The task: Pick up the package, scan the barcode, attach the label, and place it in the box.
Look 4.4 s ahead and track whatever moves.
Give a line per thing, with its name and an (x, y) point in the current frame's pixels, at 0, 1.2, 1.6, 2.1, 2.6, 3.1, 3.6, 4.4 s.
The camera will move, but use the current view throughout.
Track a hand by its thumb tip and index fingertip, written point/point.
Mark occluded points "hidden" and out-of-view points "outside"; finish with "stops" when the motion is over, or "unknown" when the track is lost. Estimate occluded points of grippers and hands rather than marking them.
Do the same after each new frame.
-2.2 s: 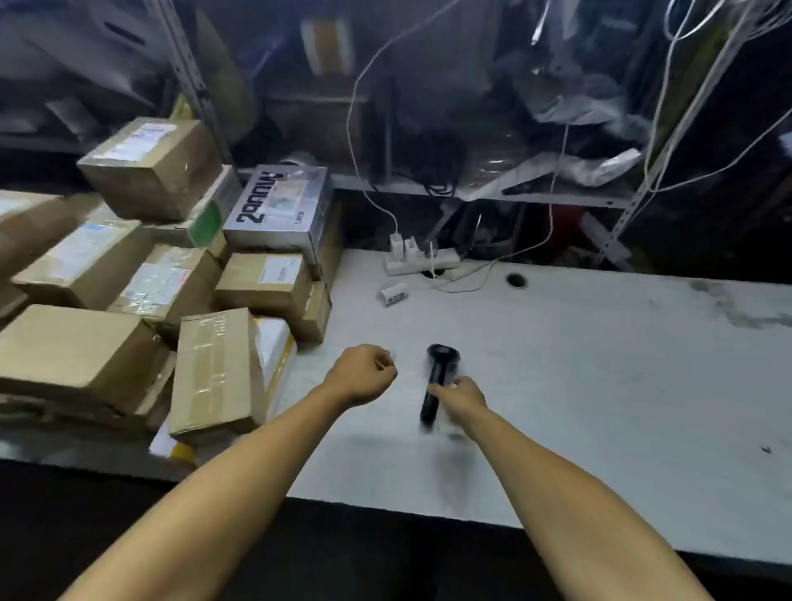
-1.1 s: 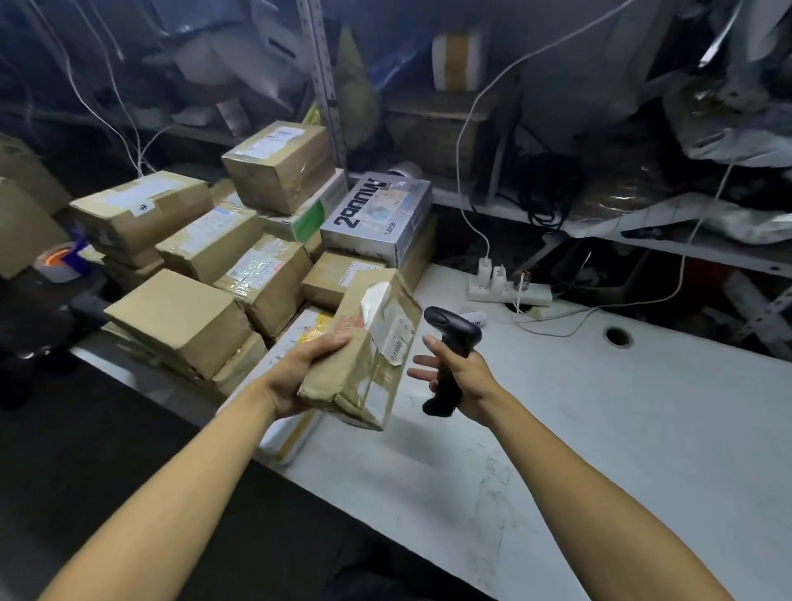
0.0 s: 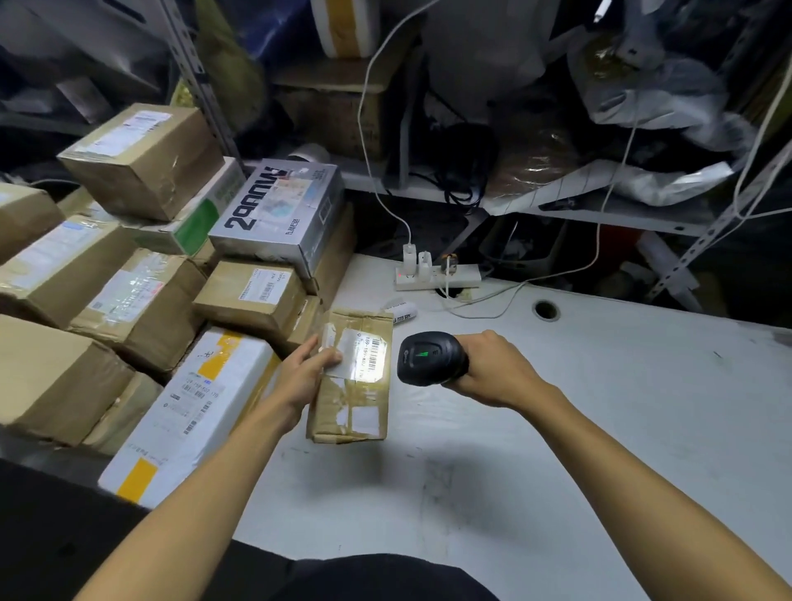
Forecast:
black barcode scanner: (439, 359) (487, 413) (494, 417) stops
long taped brown cardboard package: (351, 377) (422, 450) (416, 456) stops
roll of white printed labels: (376, 397) (376, 397) (389, 392) (408, 385) (425, 388) (424, 365) (421, 369) (421, 385)
left hand: (339, 354)/(334, 332) (408, 427)/(417, 417) (375, 419)/(390, 366) (410, 407)/(407, 340) (419, 408)/(423, 352) (407, 346)/(425, 365) (415, 348)/(436, 377) (429, 420)/(421, 364)
right hand: (444, 377)/(449, 368) (486, 432)/(512, 399) (426, 465)/(443, 440) (426, 385)/(425, 381) (430, 382)/(426, 376) (426, 372)/(425, 355) (437, 368)/(427, 367) (428, 382)/(428, 350)

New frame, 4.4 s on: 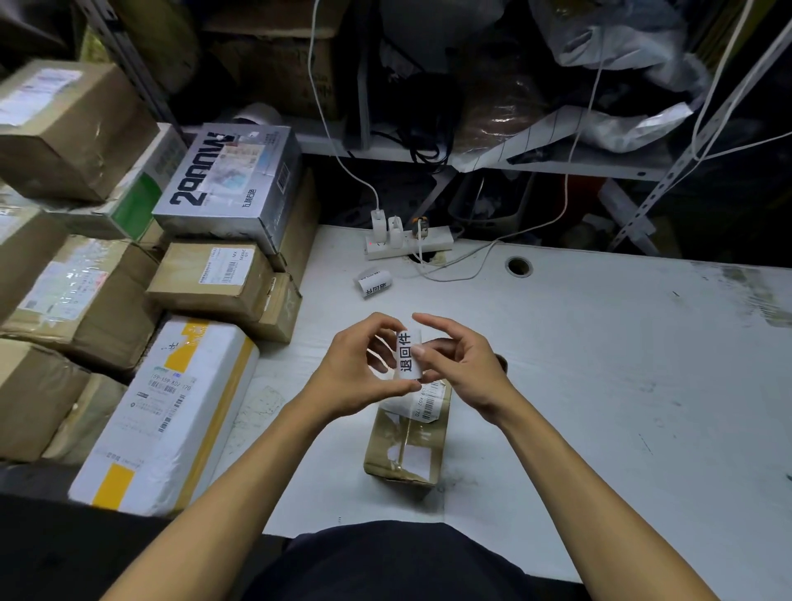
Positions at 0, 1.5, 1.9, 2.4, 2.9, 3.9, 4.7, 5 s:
long taped brown cardboard package: (410, 425) (410, 425) (410, 425) (410, 425) (410, 425) (410, 425) (410, 417) (476, 423)
roll of white printed labels: (408, 353) (440, 352) (446, 367) (467, 442) stops
white sticker with black Chinese characters: hidden hidden hidden (400, 382) (421, 399) (440, 397) (437, 400) (512, 404)
left hand: (420, 386)/(406, 332) (426, 352)/(424, 337) (401, 351)/(411, 351) (403, 381)/(409, 371) (415, 405)/(418, 379) (431, 392)/(423, 400) (401, 402)/(391, 380) (467, 397)/(468, 371)
right hand: (415, 349)/(412, 317) (428, 339)/(418, 333) (429, 354)/(430, 348) (467, 399)/(477, 379) (426, 396)/(429, 396) (443, 400)/(449, 377) (426, 423)/(445, 383) (490, 432)/(532, 401)

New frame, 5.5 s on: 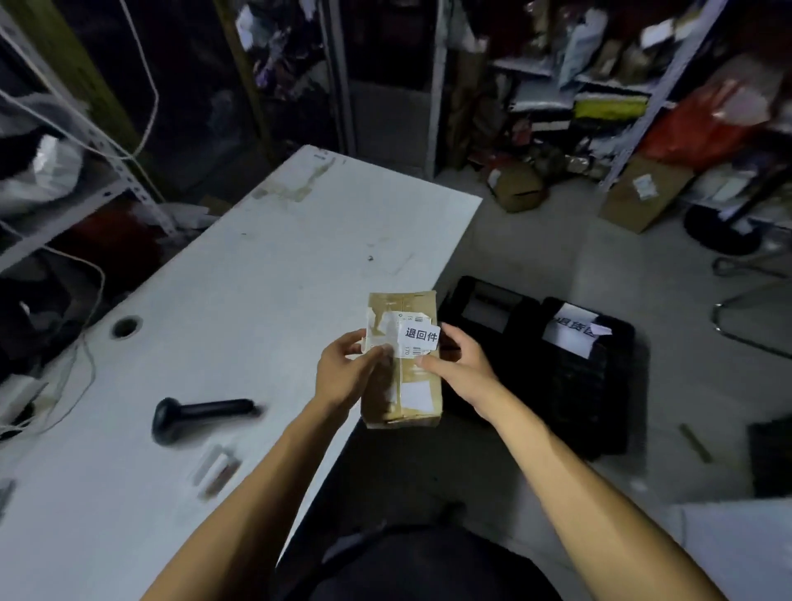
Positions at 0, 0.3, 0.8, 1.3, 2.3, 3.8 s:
long taped brown cardboard package: (402, 359) (515, 329) (545, 305) (488, 330) (492, 290) hidden
white sticker with black Chinese characters: (421, 335) (530, 318) (557, 303) (495, 327) (496, 288) hidden
left hand: (388, 343)/(377, 334) (498, 320)/(494, 311) (532, 307)/(522, 301) (480, 341)/(478, 347) (500, 308)/(500, 311) outside
right hand: (416, 358)/(438, 321) (529, 338)/(549, 321) (549, 326)/(559, 326) (491, 341)/(497, 341) (516, 320)/(512, 318) outside

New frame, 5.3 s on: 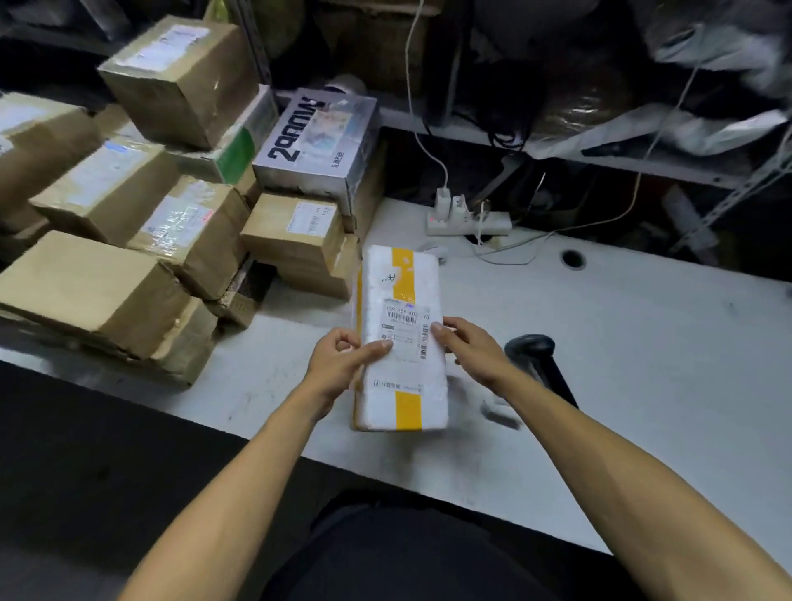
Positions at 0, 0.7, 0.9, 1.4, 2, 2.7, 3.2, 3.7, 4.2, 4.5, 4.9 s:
black barcode scanner: (542, 364) (520, 331) (522, 306) (546, 294) (580, 394) stops
white package with yellow tape: (401, 338) (450, 329) (445, 324) (440, 319) (411, 319) stops
roll of white printed labels: (501, 413) (501, 413) (501, 413) (501, 413) (508, 411) (533, 342) (526, 344) (512, 358) (514, 363) stops
white sticker with black Chinese characters: hidden hidden hidden hidden hidden hidden hidden hidden (475, 322) (444, 329) (449, 339)
left hand: (392, 347)/(358, 350) (445, 334)/(402, 336) (440, 323)/(402, 331) (436, 315)/(402, 319) (521, 414)/(525, 387) (516, 344)/(540, 335) (550, 345)/(542, 331) (522, 341)/(529, 346) (466, 329)/(465, 314) (428, 348)/(425, 320) (424, 354)/(392, 307)
right hand: (432, 327)/(434, 321) (511, 333)/(512, 341) (510, 309)/(517, 317) (535, 293)/(533, 303) (572, 389)/(574, 395) (555, 344)/(552, 333) (547, 335)/(545, 334) (527, 351)/(537, 354) (492, 318)/(476, 344) (444, 331)/(452, 342) (428, 359)/(439, 345)

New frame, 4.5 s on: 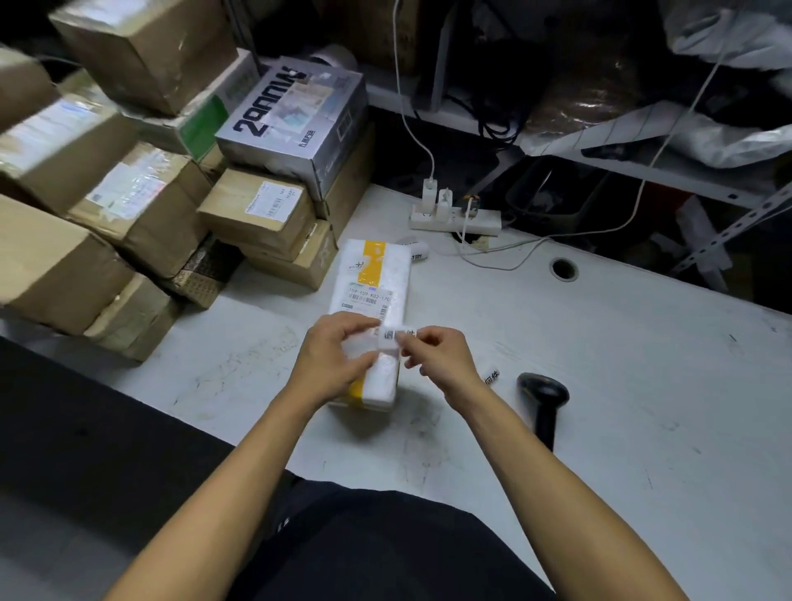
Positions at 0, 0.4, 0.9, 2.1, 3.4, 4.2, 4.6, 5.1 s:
white package with yellow tape: (369, 320) (371, 321) (582, 419) outside outside outside hidden hidden
white sticker with black Chinese characters: (397, 336) (403, 347) (593, 497) outside outside hidden hidden hidden
left hand: (378, 354)/(378, 323) (370, 361)/(348, 305) (538, 473)/(557, 374) outside outside outside outside (186, 571)/(194, 533)
right hand: (398, 337)/(404, 351) (379, 366)/(394, 351) (548, 467)/(593, 476) outside outside outside outside (290, 541)/(301, 502)

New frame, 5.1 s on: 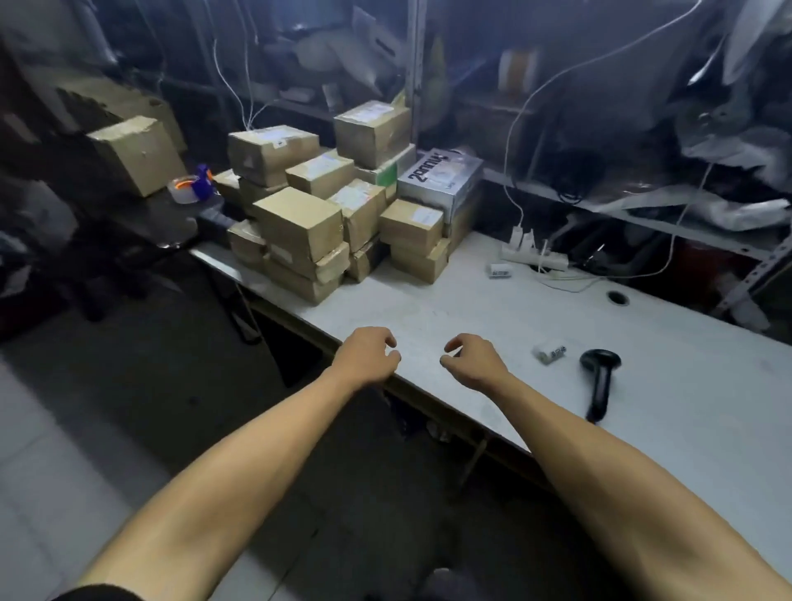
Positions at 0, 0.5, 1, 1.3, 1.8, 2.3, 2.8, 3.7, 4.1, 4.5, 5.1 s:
black barcode scanner: (600, 380) (600, 380) (600, 380) (600, 380) (600, 380) (600, 380) (601, 381) (547, 274) (520, 265) (527, 266) (600, 349)
small brown box with red-marked shipping label: (298, 223) (303, 229) (310, 242) (365, 224) (471, 270) (501, 307) (483, 288) (483, 294) (470, 301) stops
left hand: (395, 351)/(392, 344) (312, 266)/(316, 268) (292, 221)/(296, 243) (341, 188)/(319, 200) (449, 237)/(453, 251) (476, 256)/(479, 274) (480, 272)/(475, 278) (480, 277)/(474, 278) (471, 284)/(462, 283) (470, 283)/(460, 288) (471, 273)/(461, 281)
right hand: (445, 359)/(447, 350) (313, 240)/(342, 208) (323, 208)/(340, 200) (403, 191)/(379, 211) (505, 261)/(476, 278) (527, 278)/(517, 292) (580, 365)/(600, 378) (515, 266)/(534, 271) (504, 261)/(505, 270) (513, 260)/(513, 269) (591, 332)/(588, 348)

